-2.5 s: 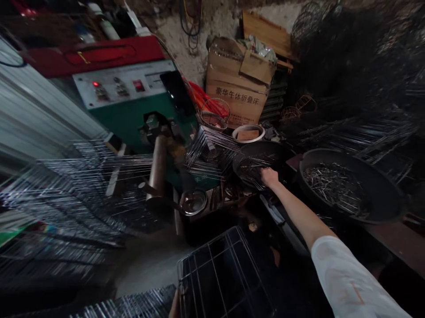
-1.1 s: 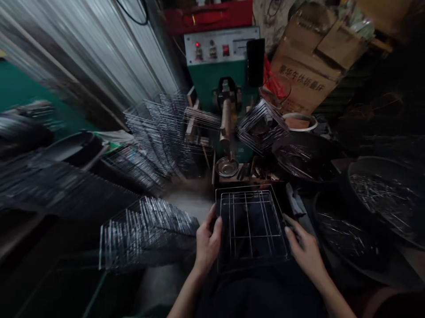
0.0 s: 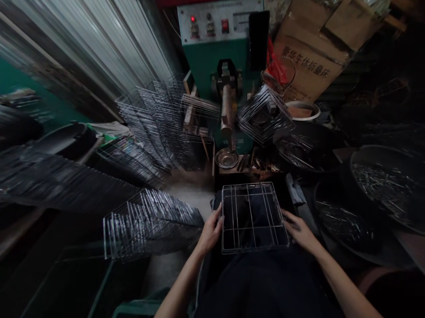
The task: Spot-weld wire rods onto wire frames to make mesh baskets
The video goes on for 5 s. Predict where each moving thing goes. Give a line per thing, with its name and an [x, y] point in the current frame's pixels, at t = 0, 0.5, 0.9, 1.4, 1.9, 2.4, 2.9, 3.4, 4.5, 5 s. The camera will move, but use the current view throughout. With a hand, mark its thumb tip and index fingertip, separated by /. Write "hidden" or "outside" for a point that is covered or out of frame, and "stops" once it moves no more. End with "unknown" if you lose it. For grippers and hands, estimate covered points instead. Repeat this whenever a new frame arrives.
wire mesh basket: [253, 217] [253, 218] [254, 217] [254, 215] [249, 219] [249, 232] [262, 193] [253, 194] stops
bunch of short wire rods: hidden hidden hidden hidden hidden hidden hidden [376, 197] [389, 205] [394, 209]
left hand: [223, 217]/[222, 204] [227, 252]/[221, 206] [211, 248]/[223, 204] [224, 256]/[224, 205] [220, 200]/[219, 176] [242, 220]/[260, 183] [254, 197]/[262, 165] [250, 197]/[251, 176] [253, 195]/[254, 172] unknown
right hand: [282, 221]/[277, 208] [284, 244]/[280, 218] [284, 242]/[280, 218] [284, 235]/[279, 215] [281, 240]/[276, 222] [282, 257]/[277, 234] [375, 191]/[374, 189] [362, 193]/[366, 193] [378, 197]/[380, 199] [378, 201]/[381, 198]

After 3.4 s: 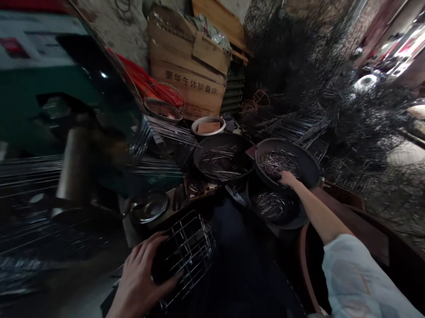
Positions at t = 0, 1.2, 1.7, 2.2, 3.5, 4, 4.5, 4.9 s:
wire mesh basket: [178, 261] [179, 254] [177, 258] [175, 262] [99, 276] [98, 276] [104, 268] [99, 276]
bunch of short wire rods: [283, 177] [290, 179] [293, 181] hidden [146, 262] [143, 262] [152, 260] [144, 262]
right hand: [275, 178]/[277, 176] [283, 177]/[285, 177] [284, 181]/[285, 177] unknown

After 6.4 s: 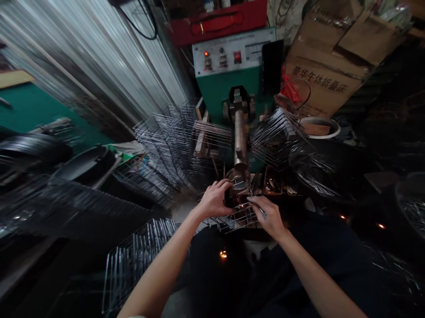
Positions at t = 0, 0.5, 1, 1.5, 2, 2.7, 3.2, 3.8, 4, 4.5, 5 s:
wire mesh basket: [236, 206] [232, 198] [231, 192] [231, 188] [230, 188] [256, 202] [267, 201] [268, 195] [266, 193] [262, 188] [254, 184]
bunch of short wire rods: [260, 210] [256, 201] [255, 187] [257, 185] [286, 202] [254, 213] [259, 207] [255, 200] [253, 198] [253, 194] [254, 185]
left hand: [233, 211]/[234, 186] [230, 201]/[233, 179] [232, 194]/[234, 174] [230, 190]/[233, 170] [213, 204]/[200, 176] [239, 221]/[229, 188] [255, 216]/[242, 184] [257, 211]/[243, 182] [257, 208]/[241, 180] [253, 200]/[239, 175] [248, 192]/[235, 169]
right hand: [252, 204]/[246, 200] [248, 195]/[242, 191] [250, 186]/[251, 185] [250, 183]/[252, 183] [278, 201]/[282, 199] [247, 220]/[257, 218] [255, 212]/[252, 212] [258, 207]/[248, 204] [256, 204]/[247, 202] [253, 195]/[248, 194] [250, 185]/[252, 185]

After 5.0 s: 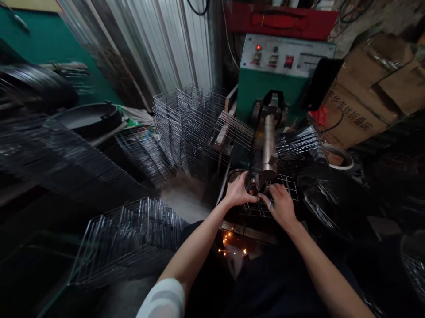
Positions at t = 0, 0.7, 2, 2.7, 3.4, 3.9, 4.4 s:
wire mesh basket: [267, 195] [265, 196] [271, 224] [280, 214] [275, 203] [270, 196] [265, 193]
bunch of short wire rods: [268, 197] [272, 197] [271, 232] [266, 216] [268, 207] [271, 197] [272, 195]
left hand: [258, 201]/[250, 173] [254, 201]/[246, 170] [250, 233]/[247, 196] [260, 224]/[254, 189] [260, 210]/[253, 181] [258, 200]/[251, 174] [254, 198]/[249, 168]
right hand: [264, 195]/[266, 196] [268, 193]/[267, 194] [260, 233]/[259, 234] [269, 223]/[258, 217] [267, 206]/[261, 204] [265, 194]/[267, 196] [266, 192]/[266, 195]

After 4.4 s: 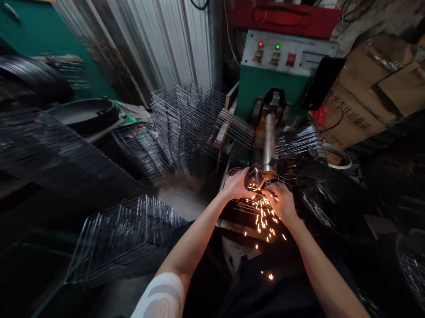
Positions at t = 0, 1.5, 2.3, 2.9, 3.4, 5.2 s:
wire mesh basket: [264, 192] [281, 218] [277, 209] [270, 202] [271, 193] [272, 207]
bunch of short wire rods: [272, 193] [267, 222] [265, 211] [268, 200] [270, 193] hidden
left hand: [253, 196]/[249, 166] [260, 227]/[256, 192] [260, 216]/[255, 185] [258, 203]/[252, 176] [262, 196]/[252, 169] [249, 222]/[245, 188]
right hand: [266, 190]/[266, 194] [269, 229]/[258, 221] [267, 215]/[259, 210] [265, 199]/[266, 192] [267, 190]/[269, 192] unknown

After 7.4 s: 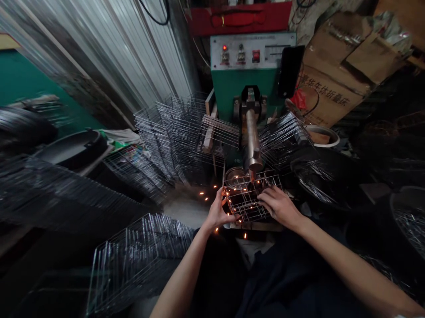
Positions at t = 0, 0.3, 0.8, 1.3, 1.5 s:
wire mesh basket: [254, 196] [250, 191] [248, 183] stops
small bunch of thin wire rods: [262, 197] [260, 187] [261, 179] [276, 187] [284, 196]
left hand: [239, 216]/[226, 186] [237, 205]/[224, 179] [236, 195]/[225, 171] [237, 204]/[228, 176] [236, 205]/[230, 181]
right hand: [261, 201]/[258, 201] [257, 190]/[259, 191] [260, 180]/[260, 182] [272, 184]/[267, 187] [275, 196]/[281, 194]

